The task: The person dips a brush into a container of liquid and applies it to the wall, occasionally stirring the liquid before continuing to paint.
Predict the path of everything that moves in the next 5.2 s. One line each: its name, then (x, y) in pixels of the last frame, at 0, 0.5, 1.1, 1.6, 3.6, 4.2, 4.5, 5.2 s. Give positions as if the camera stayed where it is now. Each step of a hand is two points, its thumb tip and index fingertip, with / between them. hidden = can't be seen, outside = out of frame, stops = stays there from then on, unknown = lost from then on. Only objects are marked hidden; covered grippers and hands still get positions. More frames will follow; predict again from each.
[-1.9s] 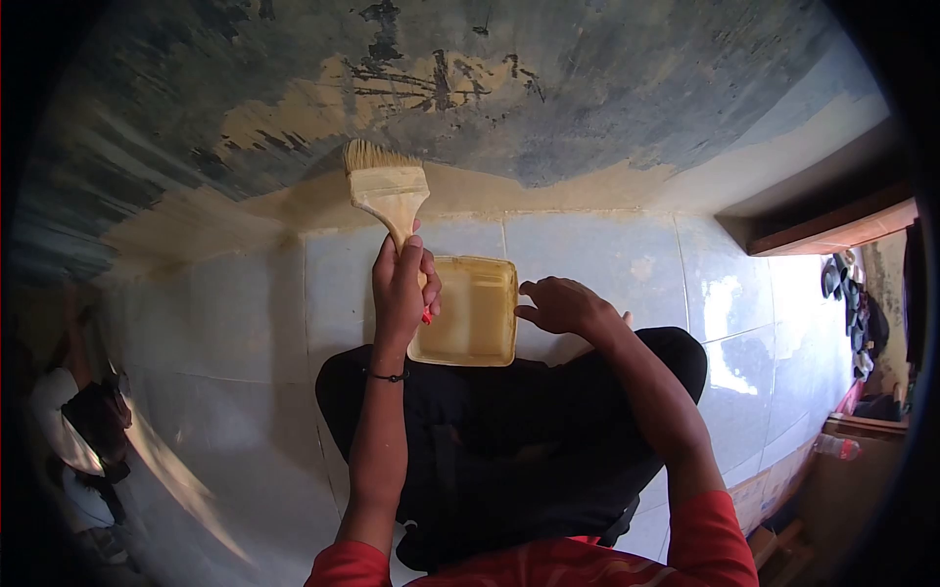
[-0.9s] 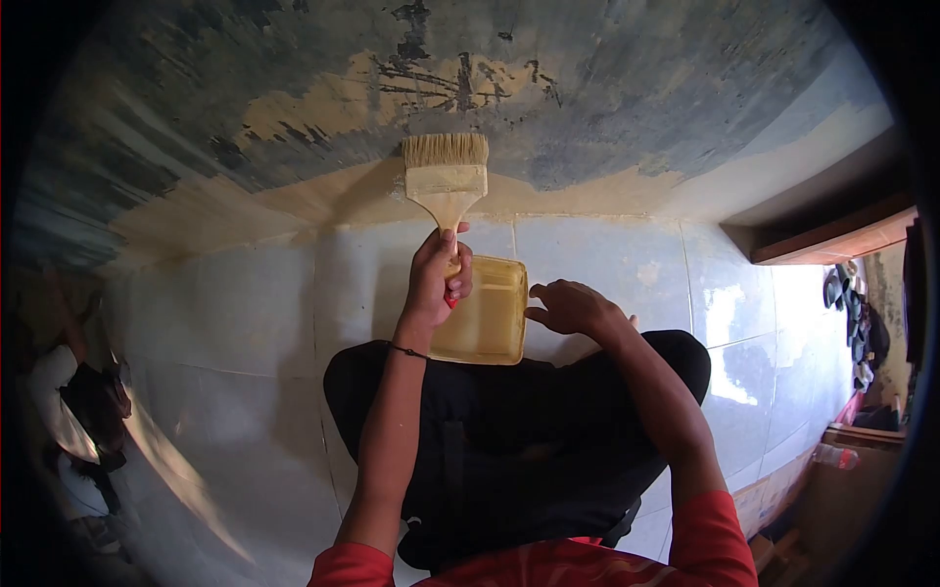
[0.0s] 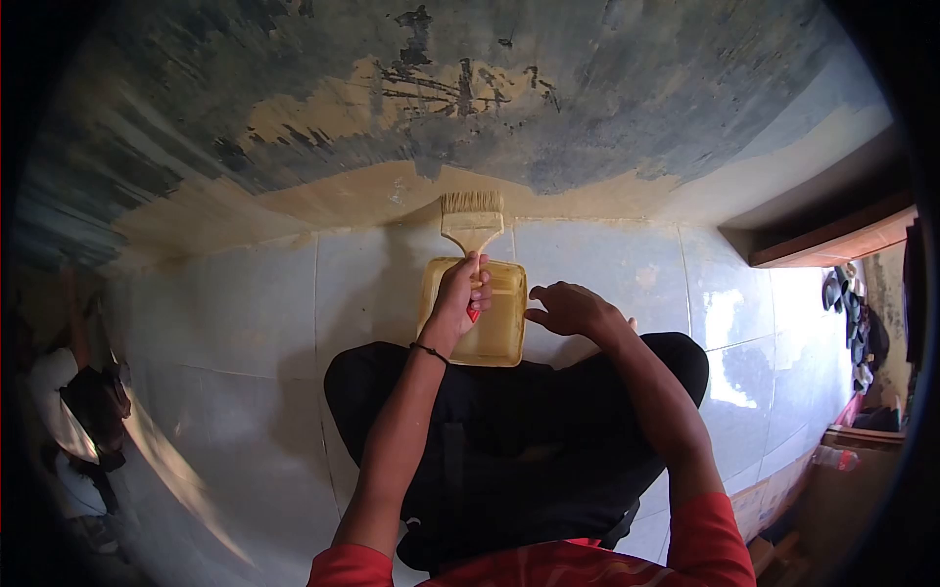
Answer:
wide wooden paintbrush with red handle tip: (472, 242) (470, 247) (452, 241) (417, 226) (401, 216) (413, 218) (416, 233) (386, 265)
left hand: (473, 253)/(486, 259) (472, 254)/(482, 261) (454, 246)/(465, 253) (422, 237)/(437, 240) (401, 237)/(422, 236) (413, 241)/(430, 238) (417, 249)/(432, 250) (383, 269)/(397, 276)

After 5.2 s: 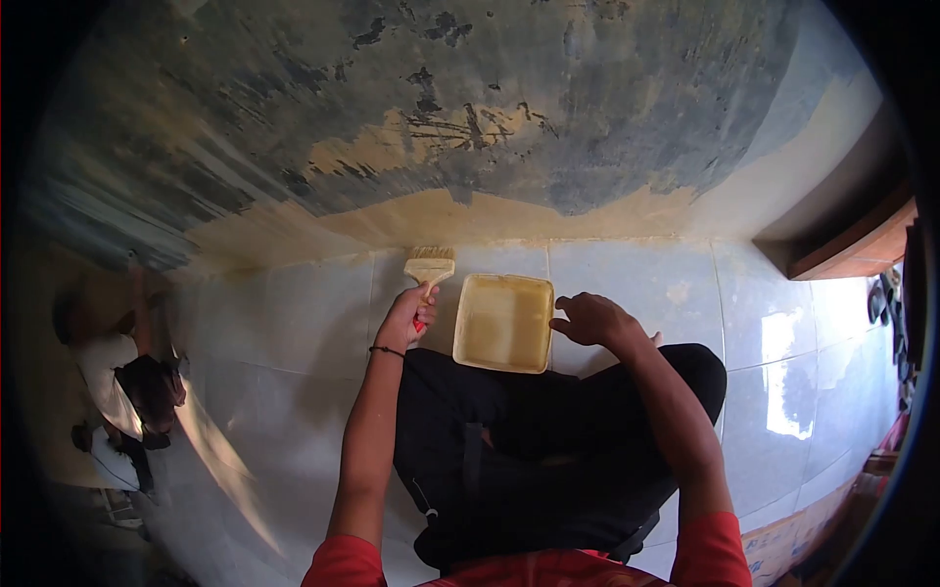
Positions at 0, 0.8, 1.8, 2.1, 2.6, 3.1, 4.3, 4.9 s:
wide wooden paintbrush with red handle tip: (429, 279) (409, 255) (322, 115) (391, 170) (430, 244) (445, 276) (338, 161) (424, 205)
left hand: (426, 282)/(438, 288) (405, 266)/(418, 269) (308, 143)/(353, 128) (381, 189)/(409, 189) (425, 256)/(440, 264) (439, 279)/(446, 297) (335, 185)/(365, 198) (416, 221)/(436, 231)

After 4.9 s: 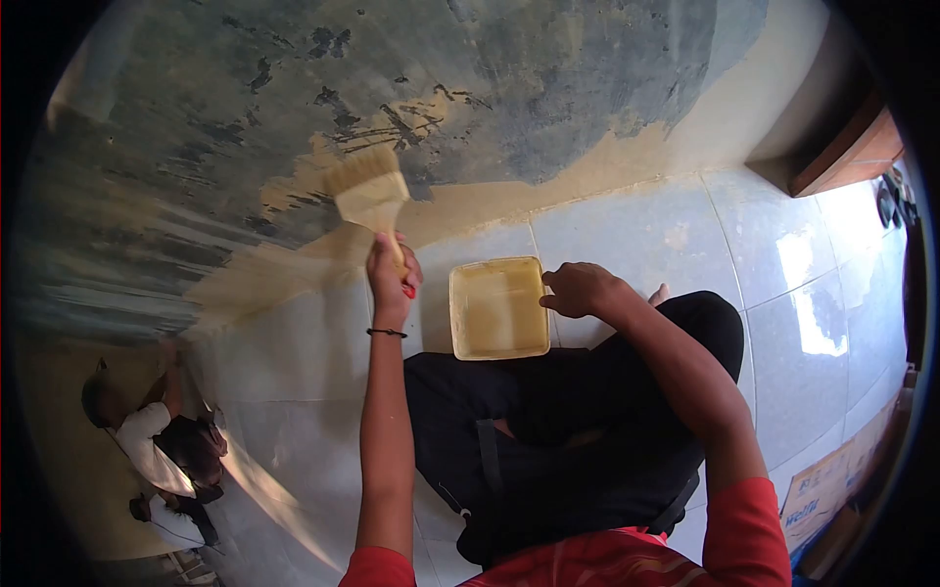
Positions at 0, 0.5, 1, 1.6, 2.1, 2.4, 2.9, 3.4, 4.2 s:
wide wooden paintbrush with red handle tip: (379, 216) (433, 260) (436, 265) (433, 252) (374, 221) (296, 161) (405, 215) (458, 259) (460, 253)
left hand: (373, 234)/(398, 237) (429, 269)/(444, 283) (431, 269)/(442, 286) (426, 254)/(438, 271) (365, 236)/(391, 253) (293, 191)/(334, 194) (405, 233)/(426, 237) (454, 269)/(471, 282) (456, 263)/(475, 271)

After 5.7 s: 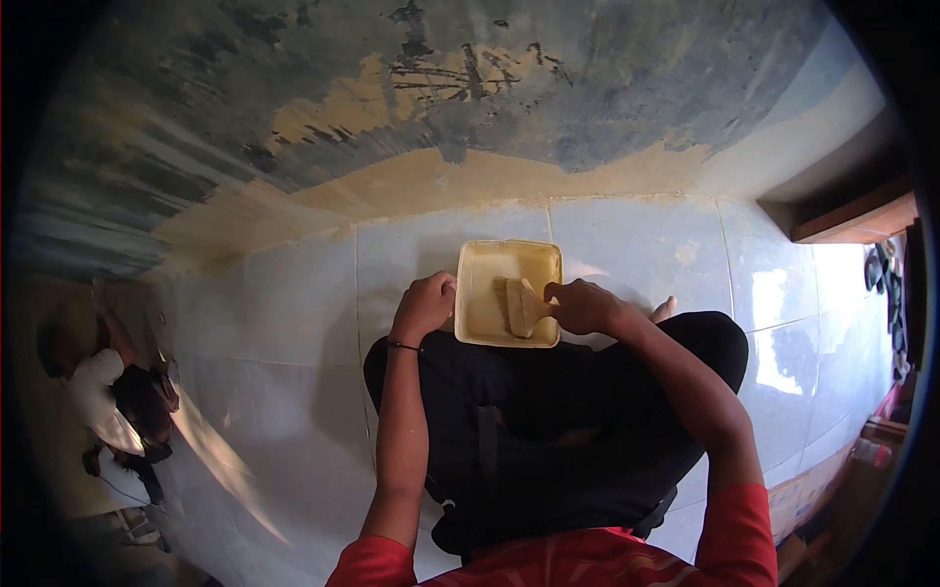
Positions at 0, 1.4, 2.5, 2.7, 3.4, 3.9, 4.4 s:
wide wooden paintbrush with red handle tip: (536, 308) (540, 269) (541, 264) (557, 256) (559, 255) (546, 253) (546, 252)
right hand: (553, 311)/(553, 301) (566, 283)/(576, 266) (574, 275)/(582, 266) (590, 266)/(595, 258) (595, 262)/(594, 255) (582, 265)/(584, 262) (583, 259)/(582, 257)

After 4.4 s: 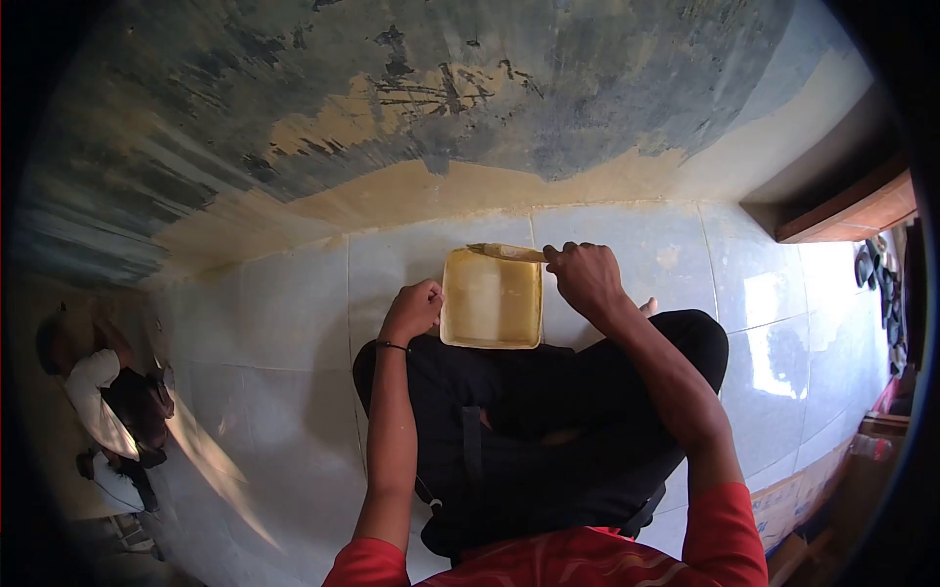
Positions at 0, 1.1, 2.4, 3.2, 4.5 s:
wide wooden paintbrush with red handle tip: (524, 255) (525, 254) (487, 313) stops
right hand: (559, 262)/(559, 259) (560, 261)/(558, 257) (509, 314)/(509, 312) (512, 310)/(512, 304) (525, 316)/(526, 314)

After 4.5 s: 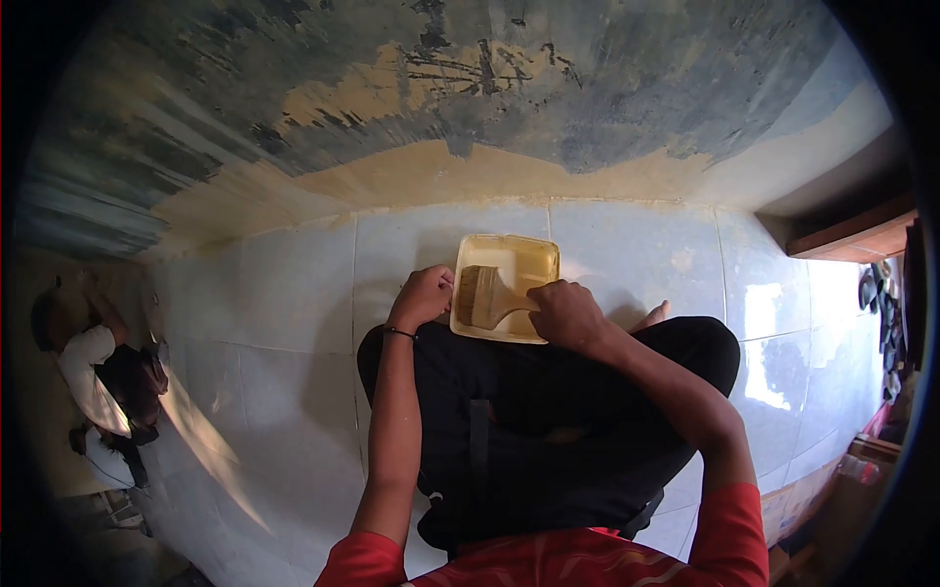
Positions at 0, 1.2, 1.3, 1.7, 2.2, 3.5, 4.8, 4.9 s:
wide wooden paintbrush with red handle tip: (504, 301) (500, 296) (500, 296) (499, 295) (500, 295) (601, 223) hidden hidden
right hand: (542, 311)/(542, 309) (532, 311)/(526, 292) (532, 311)/(526, 293) (533, 309)/(527, 295) (532, 311)/(527, 293) (598, 234)/(600, 239) unknown

